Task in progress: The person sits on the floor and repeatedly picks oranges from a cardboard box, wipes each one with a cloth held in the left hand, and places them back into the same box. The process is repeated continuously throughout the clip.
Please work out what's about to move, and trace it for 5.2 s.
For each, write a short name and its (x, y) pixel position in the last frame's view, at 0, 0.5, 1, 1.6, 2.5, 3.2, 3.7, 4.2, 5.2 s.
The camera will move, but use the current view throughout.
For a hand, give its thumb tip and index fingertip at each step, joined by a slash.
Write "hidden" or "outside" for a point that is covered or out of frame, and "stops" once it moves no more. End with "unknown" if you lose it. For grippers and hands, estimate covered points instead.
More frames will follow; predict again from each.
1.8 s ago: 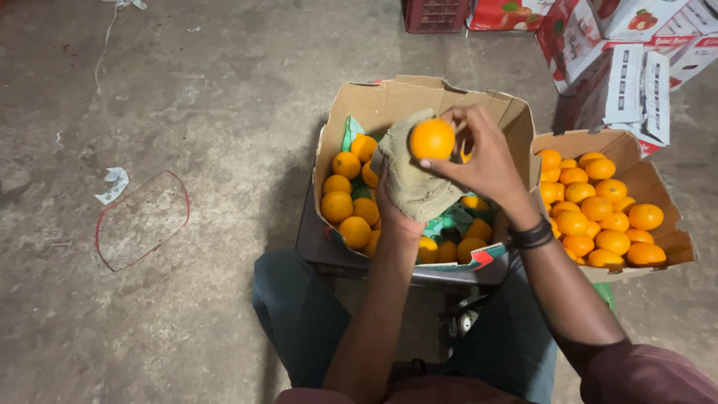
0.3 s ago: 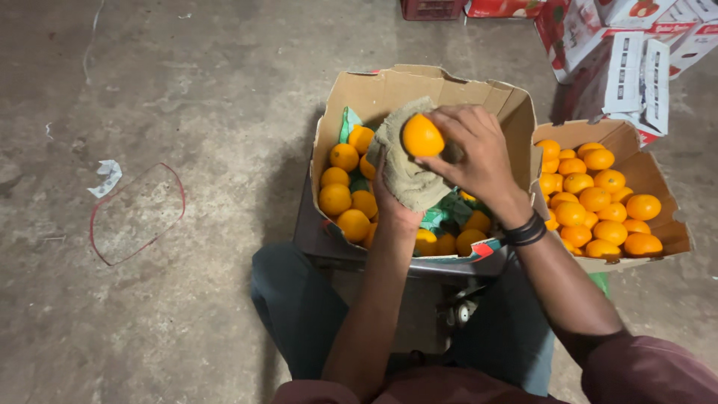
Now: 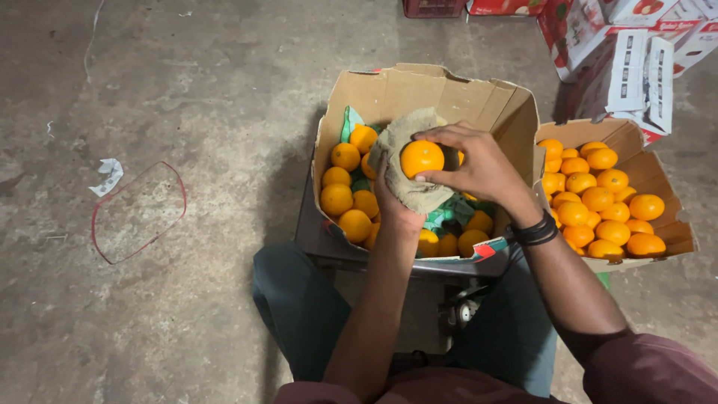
orange: (422, 159) (423, 163) (423, 166) (429, 165) (428, 165) (431, 153) (428, 164) (446, 146) (430, 157)
right hand: (421, 180)/(417, 136) (426, 186)/(420, 138) (435, 182)/(426, 141) (429, 184)/(424, 139) (432, 183)/(424, 134) (422, 174)/(432, 129) (426, 183)/(434, 147) (431, 168)/(453, 127) (420, 178)/(437, 134)

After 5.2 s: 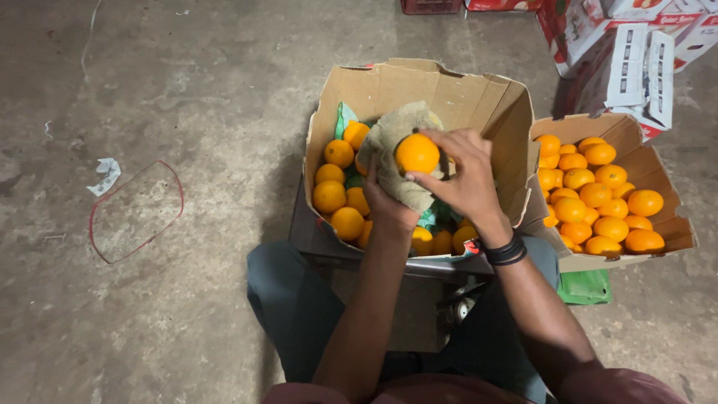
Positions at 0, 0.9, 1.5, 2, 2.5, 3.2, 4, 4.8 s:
beige wiping cloth: (399, 160) (403, 159) (405, 165) (405, 174) (404, 169) (406, 173) (404, 165) (408, 170)
orange: (417, 155) (414, 164) (426, 149) (422, 162) (419, 170) (431, 144) (416, 170) (428, 147)
left hand: (373, 151)/(398, 131) (380, 153)/(404, 133) (380, 157)/(402, 139) (380, 162)/(403, 146) (380, 162)/(404, 145) (380, 166)/(404, 148) (381, 166)/(412, 150) (379, 160)/(396, 139)
right hand: (408, 176)/(425, 131) (415, 187)/(416, 140) (420, 170)/(431, 127) (423, 183)/(428, 137) (416, 187)/(414, 148) (423, 174)/(429, 134) (416, 187)/(415, 145) (422, 177)/(428, 123)

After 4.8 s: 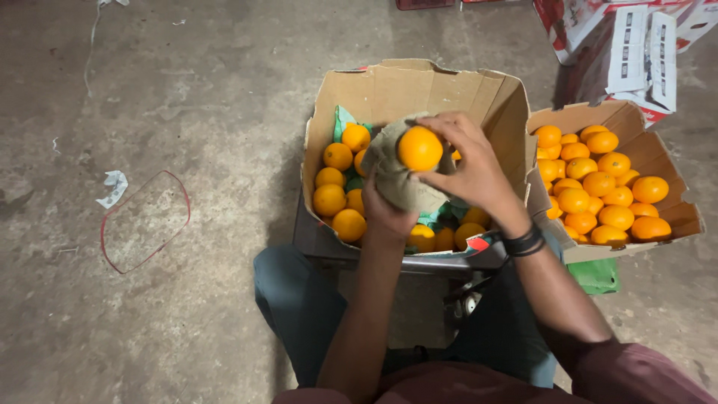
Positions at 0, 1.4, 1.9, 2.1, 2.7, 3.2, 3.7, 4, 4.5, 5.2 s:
beige wiping cloth: (404, 171) (384, 174) (345, 160) (347, 157) (327, 152) (317, 156) (380, 164) (386, 166) (389, 170) (381, 174)
orange: hidden hidden hidden hidden hidden (389, 170) (403, 154) (406, 174) (406, 170) (398, 171)
left hand: (374, 162)/(390, 141) (351, 179)/(366, 152) (324, 192)/(333, 167) (327, 198)/(336, 170) (301, 188)/(309, 161) (288, 187)/(298, 155) (350, 170)/(371, 146) (361, 166)/(386, 146) (361, 169)/(388, 147) (354, 175)/(377, 150)
right hand: (415, 178)/(419, 124) (587, 132)/(604, 106) (399, 194)/(379, 177) (377, 206)/(359, 192) (374, 173)/(374, 144) (394, 187)/(378, 162) (421, 162)/(402, 123) (410, 193)/(399, 155) (408, 181)/(410, 149) (404, 184)/(394, 151)

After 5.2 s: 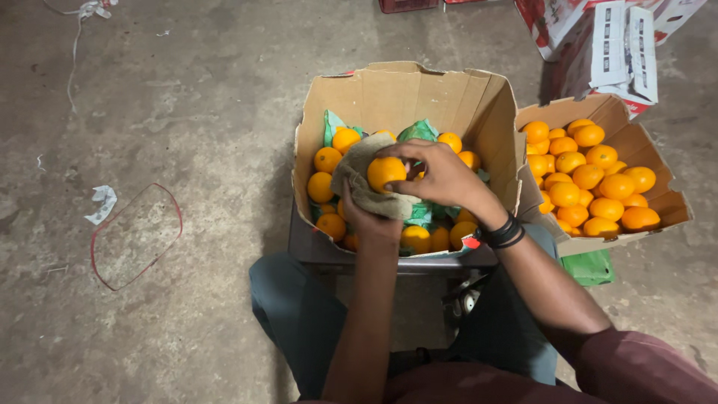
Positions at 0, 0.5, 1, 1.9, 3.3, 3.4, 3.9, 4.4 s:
right hand: (392, 187)/(381, 155) (395, 175)/(395, 150) (396, 166)/(395, 149) (386, 193)/(382, 161) (389, 180)/(386, 166) (386, 166)/(389, 148) (399, 170)/(383, 147) (390, 178)/(384, 156)

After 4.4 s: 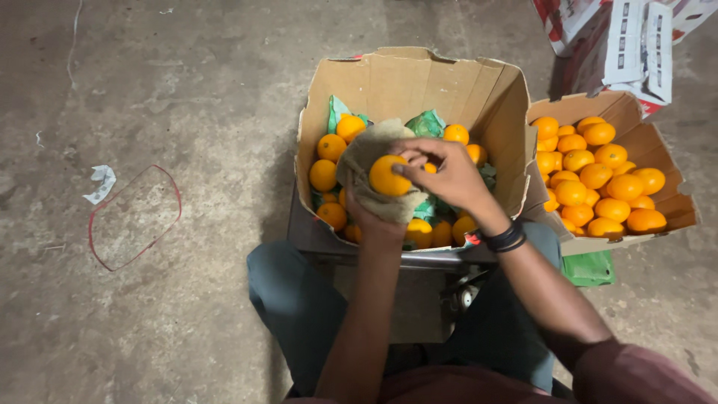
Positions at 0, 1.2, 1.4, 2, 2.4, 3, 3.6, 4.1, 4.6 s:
orange: (390, 175) (394, 163) (389, 172) (388, 169) (397, 161) (392, 165) (391, 166) (388, 162) (391, 170)
right hand: (397, 170)/(391, 147) (394, 170)/(393, 139) (387, 192)/(378, 147) (390, 189)/(385, 149) (390, 177)/(395, 137) (388, 179)/(396, 145) (390, 184)/(394, 147) (393, 186)/(392, 148) (403, 158)/(407, 143)

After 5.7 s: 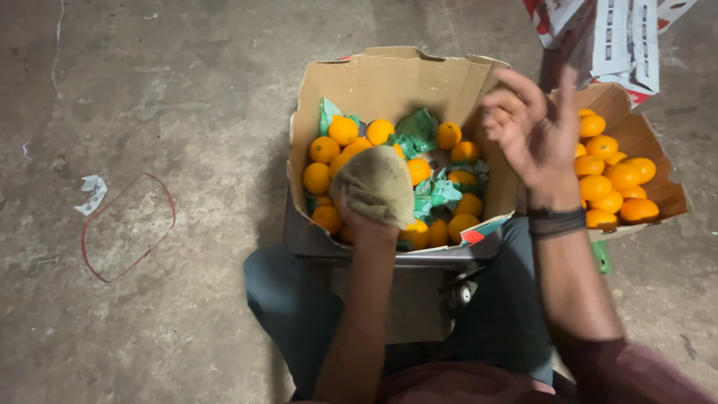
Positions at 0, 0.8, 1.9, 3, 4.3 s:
beige wiping cloth: (376, 186) (382, 191) (398, 171) (385, 174) (387, 175)
orange: (343, 130) (343, 131) (413, 179) (394, 169) (397, 178)
left hand: (343, 184)/(364, 159) (349, 193)/(371, 173) (369, 161)/(405, 148) (360, 162)/(399, 141) (357, 166)/(382, 140)
right hand: (574, 71)/(500, 76) (347, 147)/(328, 124) (419, 163)/(410, 172) (402, 179)/(401, 152) (406, 195)/(404, 158)

